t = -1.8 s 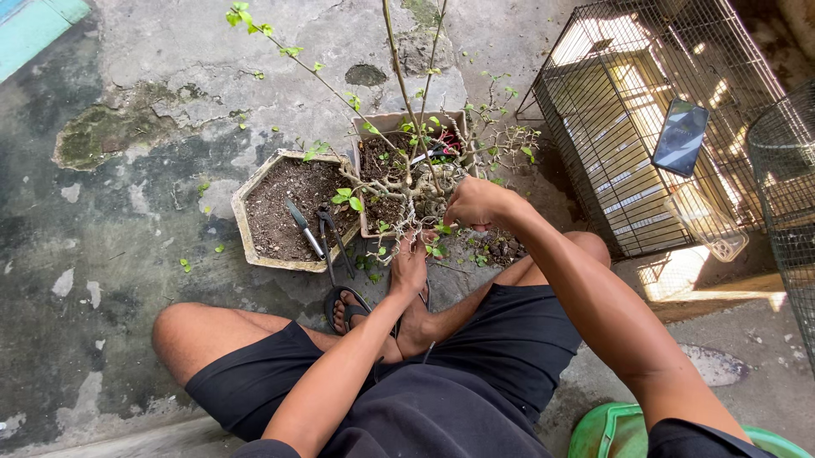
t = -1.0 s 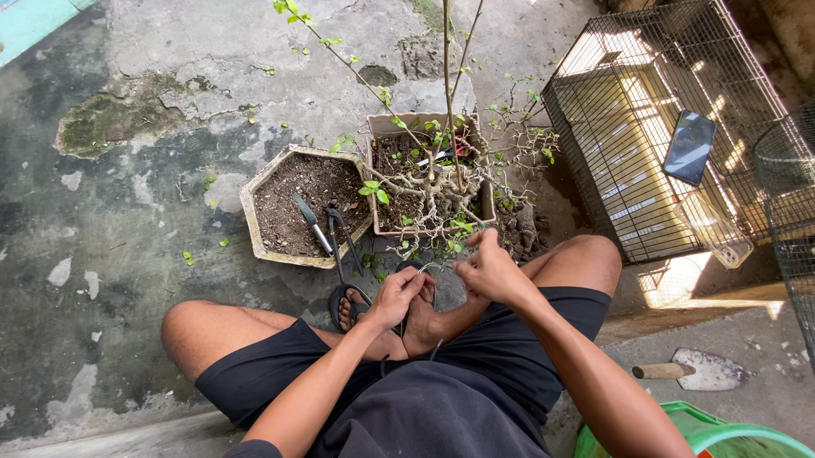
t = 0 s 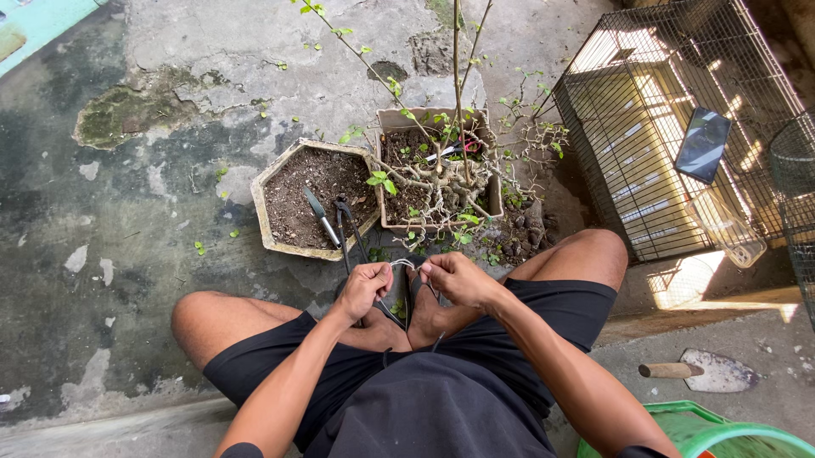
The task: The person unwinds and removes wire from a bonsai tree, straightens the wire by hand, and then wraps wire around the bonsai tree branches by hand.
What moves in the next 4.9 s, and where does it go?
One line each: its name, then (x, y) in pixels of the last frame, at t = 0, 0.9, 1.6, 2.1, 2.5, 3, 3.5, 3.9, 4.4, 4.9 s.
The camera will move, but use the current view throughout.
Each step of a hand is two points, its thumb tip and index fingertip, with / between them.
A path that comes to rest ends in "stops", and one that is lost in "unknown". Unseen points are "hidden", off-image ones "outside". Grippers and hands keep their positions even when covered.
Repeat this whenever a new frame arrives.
silver bonsai wire: (404, 263) (397, 252) (415, 221) (432, 229) (425, 243) (430, 237) (439, 242) (442, 238) (432, 250) (445, 241)
left hand: (389, 265)/(384, 290) (363, 232)/(350, 258) (380, 215)/(361, 250) (390, 226)/(381, 232) (386, 227)/(370, 254) (393, 224)/(388, 248) (425, 221)/(415, 238) (425, 224)/(415, 250) (432, 237)/(410, 259) (440, 245)/(421, 243)
right hand: (422, 266)/(426, 283) (427, 249)/(419, 289) (478, 220)/(463, 219) (485, 235)/(480, 259) (481, 266)/(475, 263) (473, 242)/(463, 259) (452, 248)/(444, 258) (464, 245)/(453, 234) (441, 256)/(462, 260) (459, 239)/(477, 256)

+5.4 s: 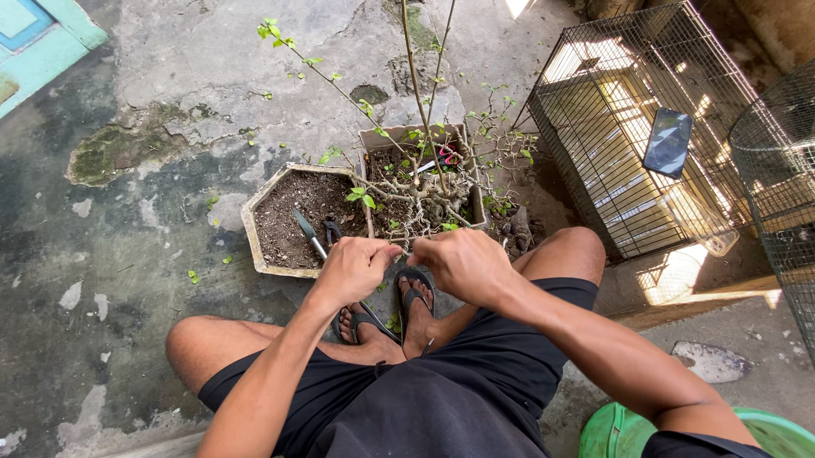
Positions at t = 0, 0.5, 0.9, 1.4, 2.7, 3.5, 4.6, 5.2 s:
silver bonsai wire: (406, 252) (407, 271) (416, 273) (413, 255) (414, 249) (436, 251) (476, 258) (465, 246)
left hand: (388, 250)/(399, 251) (390, 267)/(386, 269) (405, 282)/(393, 270) (400, 253)/(384, 260) (389, 220)/(396, 226) (400, 217)/(407, 216) (423, 234)/(422, 231) (437, 236)/(431, 226)
right hand: (428, 259)/(420, 259) (420, 263)/(434, 272) (440, 261)/(458, 284) (432, 250)/(445, 257) (441, 260)/(420, 263) (472, 233)/(467, 231) (497, 232)/(480, 230) (463, 258)/(465, 275)

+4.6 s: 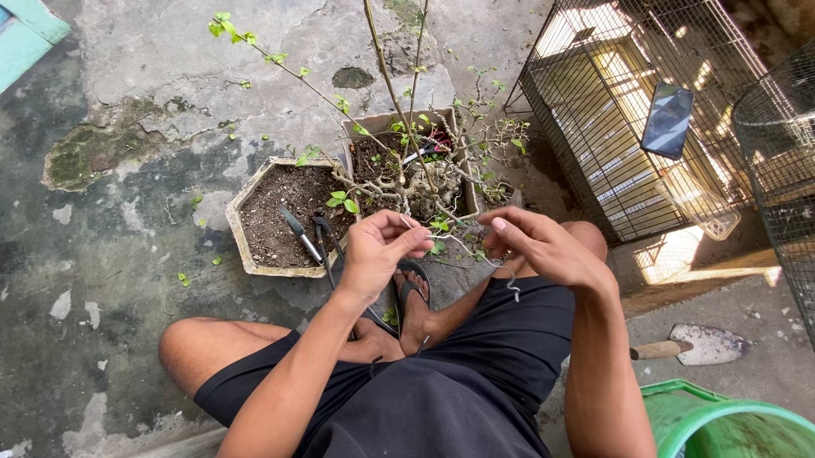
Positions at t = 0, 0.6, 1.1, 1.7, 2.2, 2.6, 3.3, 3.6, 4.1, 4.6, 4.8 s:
silver bonsai wire: (478, 254) (465, 243) (478, 257) (487, 239) (482, 162) (462, 149) (424, 206) (420, 204) (462, 185) (436, 175) (430, 177)
left hand: (420, 230)/(420, 226) (436, 233)/(429, 221) (426, 235)/(426, 228) (420, 256)/(431, 252) (346, 227)/(350, 228) (362, 229)/(369, 222) (374, 223)/(403, 194) (373, 217)/(404, 190) (385, 217)/(407, 193) (393, 205)/(402, 198) (394, 205)/(403, 193)
right hand: (499, 226)/(482, 223) (464, 257)/(466, 274) (469, 249)/(489, 281) (505, 246)/(491, 253) (508, 180)/(499, 172) (496, 136)/(494, 145) (445, 231)/(422, 181) (444, 235)/(428, 193) (494, 201)/(486, 201) (465, 167)/(460, 167) (458, 169)/(459, 175)

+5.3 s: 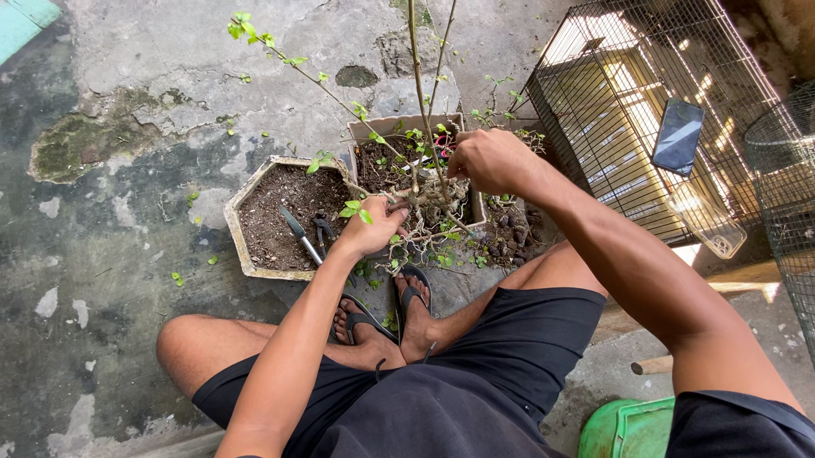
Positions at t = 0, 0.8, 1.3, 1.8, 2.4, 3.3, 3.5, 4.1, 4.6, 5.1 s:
silver bonsai wire: (433, 182) (439, 184) (438, 187) (439, 197) (434, 197) (438, 184) (440, 182) (438, 179) (437, 195) (430, 201)
left hand: (405, 212)/(402, 217) (407, 207)/(408, 186) (410, 204)/(408, 191) (410, 208)/(407, 207) (406, 211)/(407, 202) (408, 208)/(409, 170) (412, 206)/(430, 155) (415, 203)/(432, 161) (408, 197)/(433, 169) (409, 206)/(396, 192)
right hand: (461, 177)/(452, 181) (470, 175)/(462, 176) (467, 185)/(460, 186) (474, 197)/(464, 197) (475, 205)/(455, 201) (461, 170)/(453, 184) (462, 173)/(454, 184) (465, 168)/(470, 182) (480, 197)/(452, 196) (467, 213)/(441, 208)

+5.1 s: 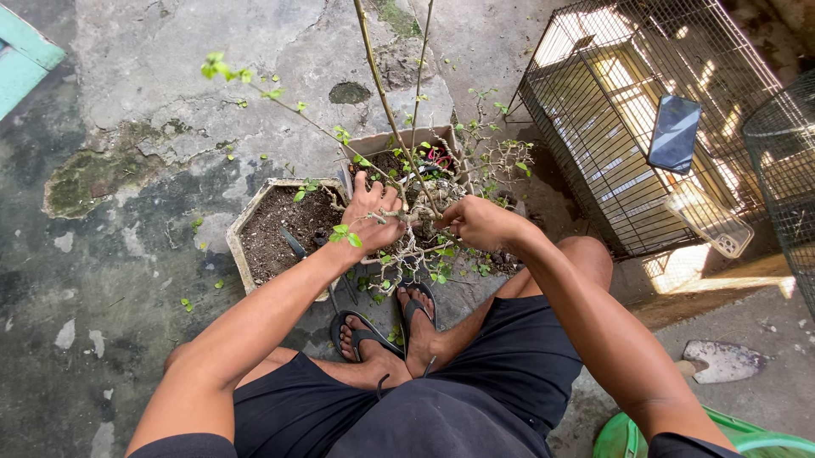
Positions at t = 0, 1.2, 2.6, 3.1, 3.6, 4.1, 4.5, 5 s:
silver bonsai wire: (423, 218) (416, 229) (405, 224) (406, 225) (404, 224) (395, 208) (408, 185) (407, 192)
left hand: (403, 223)/(389, 210) (388, 231)/(374, 214) (444, 288)/(421, 255) (441, 271)/(430, 260) (414, 240)/(398, 238) (374, 201)/(369, 197) (393, 163)/(390, 153) (398, 216)/(392, 208)
right hand: (460, 228)/(435, 224) (445, 229)/(441, 224) (416, 217)/(414, 197) (419, 218)/(411, 199) (418, 219)/(410, 200) (419, 220)/(409, 202) (418, 220)/(411, 204) (420, 185)/(406, 179)

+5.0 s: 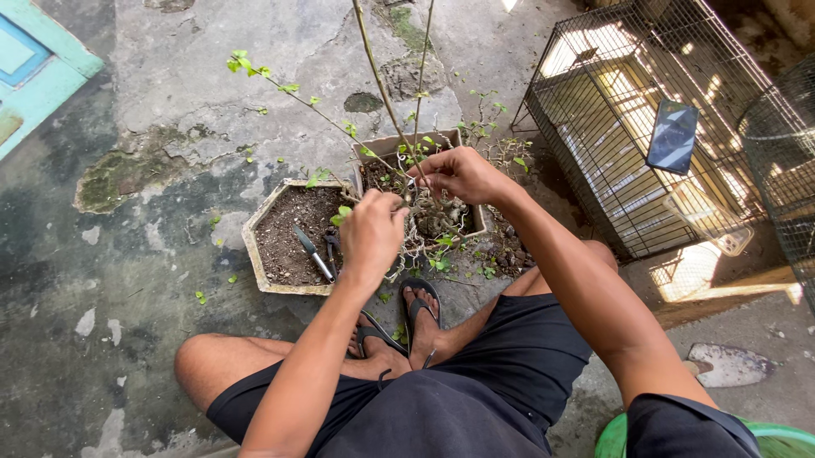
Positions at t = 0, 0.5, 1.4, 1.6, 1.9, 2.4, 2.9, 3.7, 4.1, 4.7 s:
silver bonsai wire: (411, 186) (421, 182) (437, 165) (440, 174) (443, 192) (441, 203) (432, 201) (417, 192) (419, 190) (421, 178)
left hand: (403, 208)/(397, 201) (405, 202)/(404, 206) (405, 189)/(409, 200) (414, 192)/(413, 197) (417, 203)/(411, 205) (426, 209)/(414, 208) (419, 200)/(414, 201) (414, 229)/(407, 211) (418, 197)/(415, 192) (411, 205)/(417, 188)
right hand: (424, 180)/(411, 174) (422, 175)/(421, 174) (450, 167)/(452, 167) (453, 171)/(457, 170) (455, 187)/(462, 190) (458, 210)/(456, 205) (442, 223)/(442, 221) (424, 204)/(433, 199) (422, 192)/(432, 189) (437, 172)/(418, 152)

